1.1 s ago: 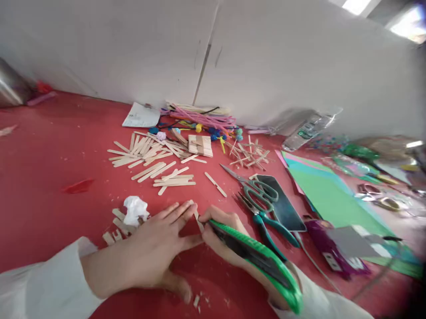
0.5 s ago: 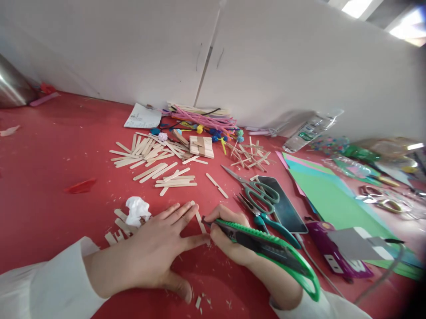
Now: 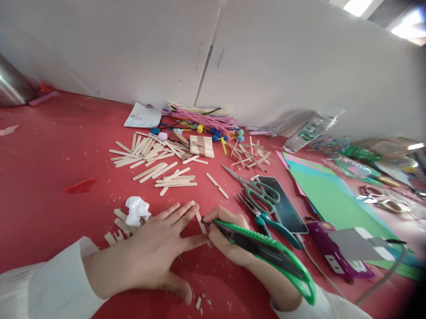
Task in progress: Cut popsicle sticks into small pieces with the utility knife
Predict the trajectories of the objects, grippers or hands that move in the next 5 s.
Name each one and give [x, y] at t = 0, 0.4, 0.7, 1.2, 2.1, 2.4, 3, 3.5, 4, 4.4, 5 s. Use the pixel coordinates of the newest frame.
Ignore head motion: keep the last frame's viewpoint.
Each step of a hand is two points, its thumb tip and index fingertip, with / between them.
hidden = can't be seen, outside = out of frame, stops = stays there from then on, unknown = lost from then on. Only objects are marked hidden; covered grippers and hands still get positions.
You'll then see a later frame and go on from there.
green utility knife: [264, 251] [265, 250] [265, 249] [258, 246] [266, 250] [264, 254] [265, 244] [265, 245] [260, 253] [264, 241] [266, 241]

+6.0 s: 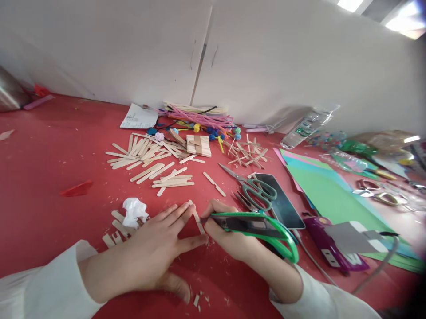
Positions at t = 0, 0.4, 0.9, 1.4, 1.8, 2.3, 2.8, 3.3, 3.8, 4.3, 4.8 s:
green utility knife: [253, 228] [267, 223] [257, 229] [256, 226] [259, 215] [258, 214] [258, 217] [257, 223] [257, 225] [257, 227] [252, 230]
wooden popsicle stick: [198, 220] [199, 221] [200, 224] [201, 225] [203, 228] [204, 224] [197, 223] stops
left hand: [191, 306]/[207, 238] [188, 302]/[208, 236] [184, 308]/[208, 245] [185, 304]/[205, 247] [195, 281]/[202, 238] [197, 296]/[206, 243] [197, 253]/[191, 240] [197, 272]/[196, 239] [196, 272]/[196, 240] [196, 272]/[196, 240] [199, 279]/[200, 238]
right hand: [207, 221]/[205, 224] [217, 214]/[215, 218] [211, 221]/[205, 222] [212, 219]/[207, 221] [216, 218]/[212, 220] [216, 216]/[213, 219] [215, 218]/[211, 219] [213, 218]/[208, 220] [211, 219]/[208, 220] [211, 219]/[208, 221] [211, 221]/[209, 226]

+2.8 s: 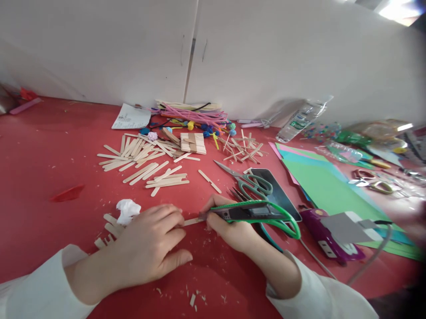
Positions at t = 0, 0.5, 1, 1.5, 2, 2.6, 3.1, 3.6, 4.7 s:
green utility knife: [252, 213] [252, 219] [251, 221] [251, 223] [246, 227] [253, 218] [252, 220] [239, 239] [259, 215]
left hand: [191, 253]/[186, 240] [192, 273]/[192, 239] [191, 272]/[191, 239] [191, 272]/[191, 239] [194, 279]/[195, 237] [194, 285]/[194, 238] [194, 287]/[194, 239] [194, 286]/[199, 239] [187, 296]/[199, 237]
right hand: [210, 216]/[205, 218] [207, 216]/[203, 218] [206, 218]/[203, 218] [206, 218]/[203, 220] [205, 220]/[203, 224] [208, 216]/[206, 220] [207, 216]/[205, 220] [201, 221]/[201, 226] [213, 214]/[211, 217]

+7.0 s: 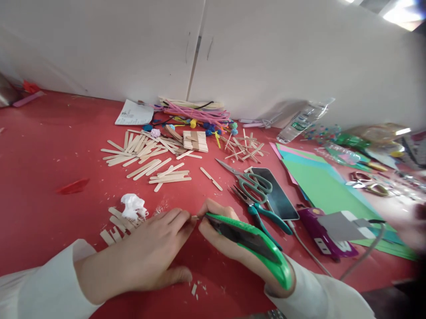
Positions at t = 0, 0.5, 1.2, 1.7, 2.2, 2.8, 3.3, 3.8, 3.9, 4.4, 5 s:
green utility knife: [248, 241] [255, 221] [244, 234] [251, 219] [251, 222] [248, 204] [254, 214] [261, 192] [258, 193] [232, 204] [250, 199]
wooden popsicle stick: [193, 218] [194, 218] [193, 217] [194, 218] [194, 217] [194, 218] [199, 222] [191, 207] [191, 216] [198, 226] [196, 214]
left hand: [190, 274]/[194, 233] [189, 281]/[198, 225] [187, 279]/[197, 229] [189, 278]/[199, 227] [191, 278]/[199, 227] [189, 278]/[197, 226] [181, 218]/[179, 222] [183, 209]/[184, 205] [186, 211]/[186, 209] [203, 233]/[192, 209] [191, 265]/[198, 215]
right hand: [202, 221]/[203, 223] [208, 214]/[204, 216] [203, 219]/[201, 222] [206, 215]/[204, 217] [207, 214]/[205, 218] [209, 209]/[208, 211] [220, 199]/[216, 195] [225, 186]/[223, 183] [221, 189]/[220, 186] [207, 200]/[207, 190] [219, 198]/[216, 193]

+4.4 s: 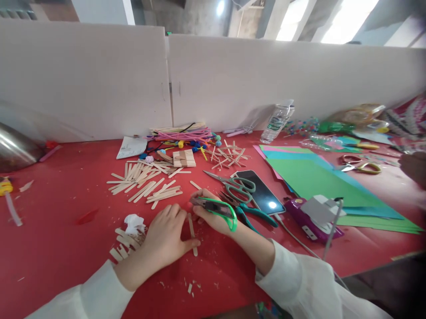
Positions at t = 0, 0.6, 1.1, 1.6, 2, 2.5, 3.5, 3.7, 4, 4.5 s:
green utility knife: [215, 208] [226, 201] [224, 215] [223, 216] [222, 217] [218, 222] [229, 214] [228, 227] [222, 236] [206, 234]
wooden popsicle stick: [192, 234] [189, 223] [189, 223] [189, 223] [189, 223] [189, 223] [186, 209] [185, 206] [181, 209] [174, 206]
left hand: [196, 239]/[186, 219] [187, 269]/[191, 224] [188, 289]/[195, 230] [190, 287]/[196, 231] [190, 288]/[195, 231] [189, 289]/[196, 231] [191, 216]/[185, 213] [190, 211]/[190, 213] [188, 208]/[184, 215] [179, 209]/[174, 214]
right hand: [193, 208]/[194, 200] [201, 205]/[199, 201] [200, 218]/[195, 217] [199, 219]/[194, 218] [196, 219]/[194, 218] [194, 219]/[190, 218] [199, 209]/[198, 207] [194, 212]/[194, 209] [190, 217]/[189, 212] [201, 223]/[188, 204]

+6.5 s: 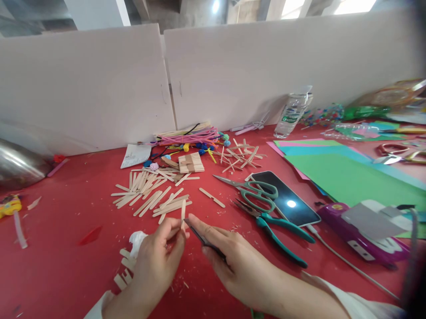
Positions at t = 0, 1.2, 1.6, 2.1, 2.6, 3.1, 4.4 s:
green utility knife: [216, 251] [216, 242] [216, 244] [216, 244] [217, 247] [224, 261] [220, 249]
right hand: [207, 249]/[187, 217] [205, 245]/[184, 217] [206, 247]/[185, 216] [203, 242]/[187, 225] [205, 241]/[195, 240] [197, 237]/[194, 245] [203, 240]/[206, 251]

